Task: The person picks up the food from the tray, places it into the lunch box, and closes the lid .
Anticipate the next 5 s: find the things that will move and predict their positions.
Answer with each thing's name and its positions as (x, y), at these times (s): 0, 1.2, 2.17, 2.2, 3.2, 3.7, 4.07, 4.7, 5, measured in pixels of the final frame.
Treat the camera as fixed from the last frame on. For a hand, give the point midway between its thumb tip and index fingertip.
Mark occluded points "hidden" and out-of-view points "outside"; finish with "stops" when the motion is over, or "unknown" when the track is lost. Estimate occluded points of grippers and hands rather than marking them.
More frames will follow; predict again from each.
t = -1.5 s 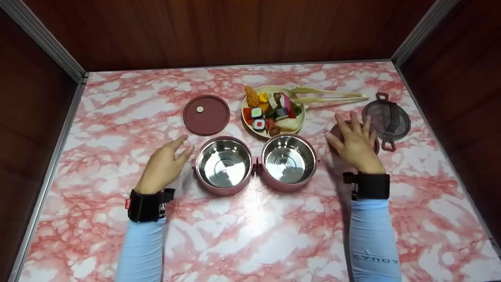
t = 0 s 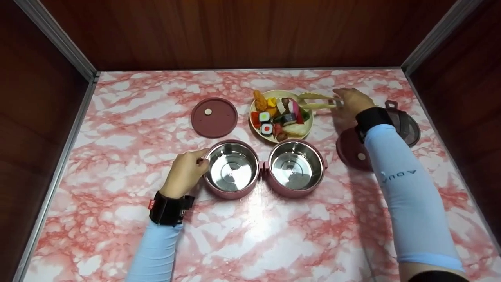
pale yellow tongs: (323, 102) (351, 87) (315, 121) (315, 121) (318, 129) stops
right hand: (337, 99) (368, 113) (332, 139) (332, 139) (341, 137) (346, 135) stops

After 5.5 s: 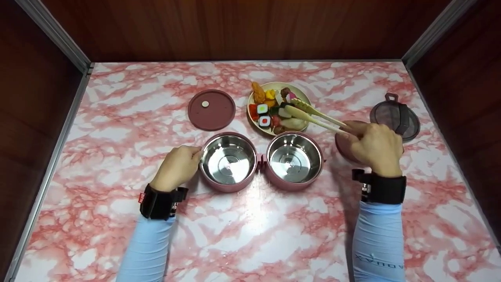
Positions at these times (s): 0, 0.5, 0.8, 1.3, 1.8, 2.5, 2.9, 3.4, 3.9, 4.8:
pale yellow tongs: (317, 118) (314, 118) (312, 122) (310, 120) (305, 116) (256, 152) (256, 153) (256, 159) stops
sushi roll with square red center: (283, 112) (283, 112) (275, 113) (276, 110) (265, 102) (224, 150) (224, 151) (226, 155) stops
right hand: (348, 126) (341, 127) (339, 128) (337, 127) (334, 126) (286, 149) (286, 146) (283, 152) (284, 156) (290, 156)

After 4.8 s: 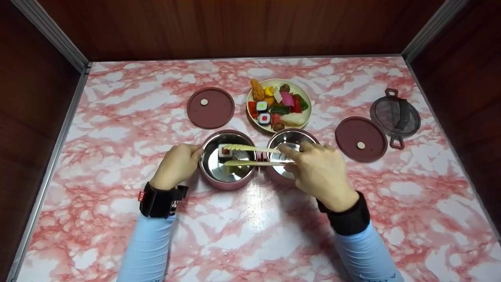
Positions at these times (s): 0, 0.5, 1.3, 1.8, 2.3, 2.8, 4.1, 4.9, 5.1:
pale yellow tongs: (259, 157) (294, 127) (329, 123) (327, 126) (327, 126) (327, 112) (313, 109) stops
right hand: (290, 153) (325, 131) (355, 131) (350, 135) (350, 134) (359, 123) (339, 119) (335, 120) (335, 119)

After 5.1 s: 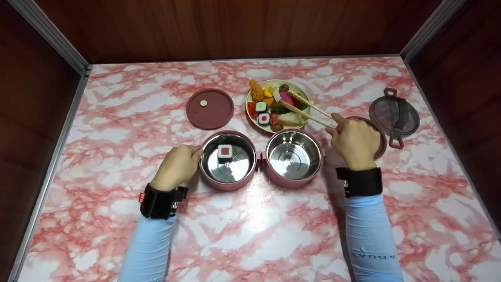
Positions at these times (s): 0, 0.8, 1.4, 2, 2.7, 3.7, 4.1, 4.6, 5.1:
pale yellow tongs: (311, 110) (323, 110) (324, 110) (298, 123) (253, 156) (255, 162) (269, 144) (316, 113) (326, 112)
pink-topped nigiri sushi: (287, 98) (299, 96) (276, 104) (252, 113) (220, 159) (223, 167) stops
right hand: (334, 119) (349, 121) (349, 120) (326, 130) (283, 152) (285, 156) (300, 142) (350, 121) (346, 122)

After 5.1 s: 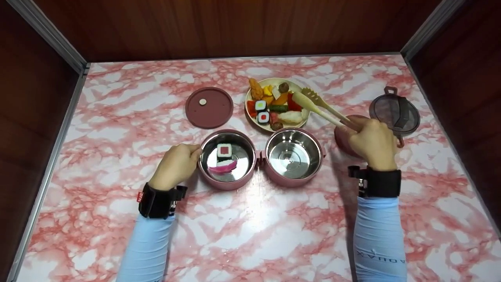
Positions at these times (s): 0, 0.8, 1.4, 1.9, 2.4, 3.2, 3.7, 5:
pale yellow tongs: (326, 110) (319, 112) (320, 111) (317, 112) (324, 108) (320, 110) (311, 96) (308, 95)
right hand: (347, 120) (340, 123) (342, 122) (341, 125) (345, 122) (343, 125) (342, 95) (336, 86)

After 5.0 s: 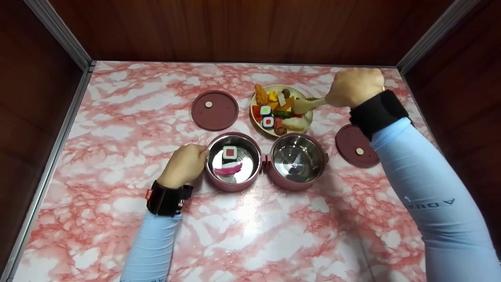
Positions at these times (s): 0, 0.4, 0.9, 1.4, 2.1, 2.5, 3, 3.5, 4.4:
pale yellow tongs: (315, 103) (314, 103) (317, 103) (327, 110) (328, 101) (322, 113) (283, 142) (272, 163) (266, 152)
red-topped nigiri sushi: (297, 112) (297, 112) (297, 112) (295, 109) (296, 96) (282, 88) (241, 125) (228, 157) (231, 176)
right hand: (341, 95) (341, 94) (349, 99) (357, 107) (361, 106) (348, 122) (316, 150) (305, 167) (302, 147)

